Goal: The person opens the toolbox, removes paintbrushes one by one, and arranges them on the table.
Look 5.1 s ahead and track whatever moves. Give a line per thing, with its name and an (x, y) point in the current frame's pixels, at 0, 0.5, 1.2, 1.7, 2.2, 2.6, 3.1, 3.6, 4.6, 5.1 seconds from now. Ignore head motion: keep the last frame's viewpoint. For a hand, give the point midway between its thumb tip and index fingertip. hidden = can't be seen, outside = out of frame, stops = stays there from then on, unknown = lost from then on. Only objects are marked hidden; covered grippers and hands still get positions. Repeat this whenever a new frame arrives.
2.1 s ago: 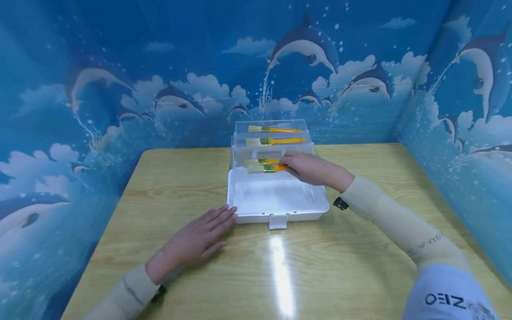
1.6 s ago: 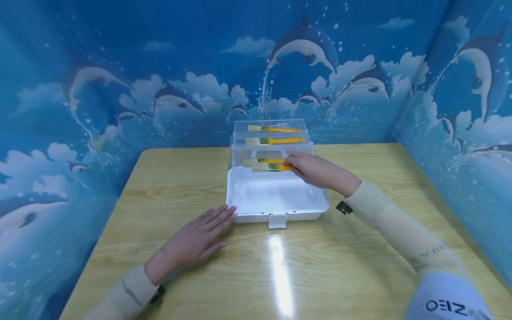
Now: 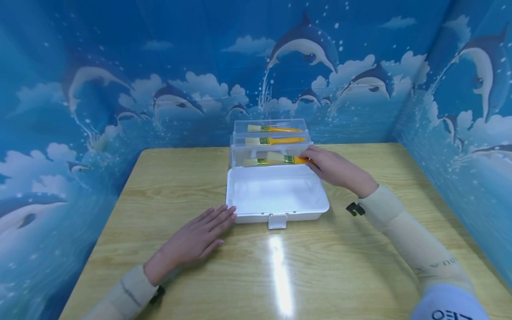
orange-handled flat paintbrush: (297, 160) (304, 158) (312, 157) (318, 158) (321, 158) (328, 161) (333, 164) (337, 163) (339, 169) (339, 170)
right hand: (301, 164) (309, 161) (316, 162) (322, 163) (325, 163) (332, 164) (338, 167) (340, 167) (343, 172) (341, 175)

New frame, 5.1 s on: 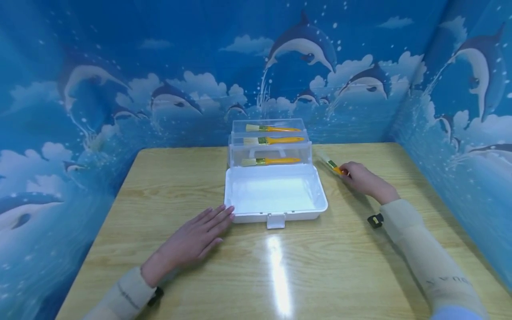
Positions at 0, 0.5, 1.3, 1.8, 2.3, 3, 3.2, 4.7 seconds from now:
right hand: (339, 174) (339, 177) (338, 181) (338, 181) (338, 181) (338, 181) (338, 180) (324, 169)

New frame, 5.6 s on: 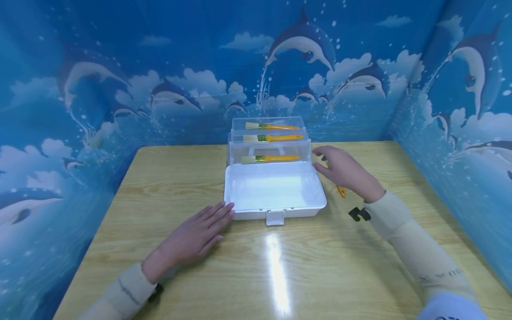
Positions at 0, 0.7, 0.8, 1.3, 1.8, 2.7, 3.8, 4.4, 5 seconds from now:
right hand: (313, 159) (300, 161) (298, 162) (290, 162) (281, 162) (274, 164) (270, 163) stops

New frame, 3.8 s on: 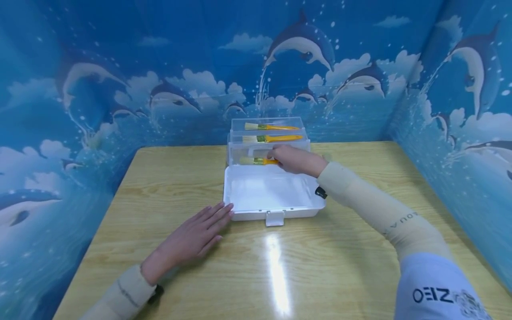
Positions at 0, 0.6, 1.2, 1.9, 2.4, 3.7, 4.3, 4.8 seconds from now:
orange-handled flat paintbrush: (268, 161) (268, 160) (268, 160) (270, 159) (273, 158) (293, 153) (299, 153) (305, 152)
right hand: (270, 164) (269, 163) (270, 162) (271, 161) (276, 158) (297, 156) (303, 156) (310, 155)

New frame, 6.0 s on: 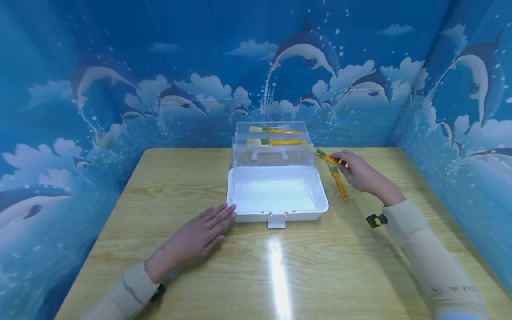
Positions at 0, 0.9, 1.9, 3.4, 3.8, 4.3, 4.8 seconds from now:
orange-handled flat paintbrush: (327, 158) (336, 160) (344, 162) (353, 167) (355, 168) (356, 171) (355, 175)
right hand: (333, 162) (341, 164) (348, 167) (358, 172) (359, 173) (360, 174) (359, 177)

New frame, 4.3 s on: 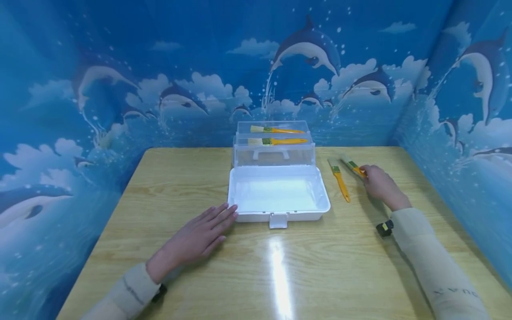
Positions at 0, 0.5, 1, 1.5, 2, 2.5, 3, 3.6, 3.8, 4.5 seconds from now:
right hand: (362, 173) (361, 176) (358, 179) (355, 182) (354, 183) (353, 180) (354, 175) (347, 168) (338, 163) (309, 144)

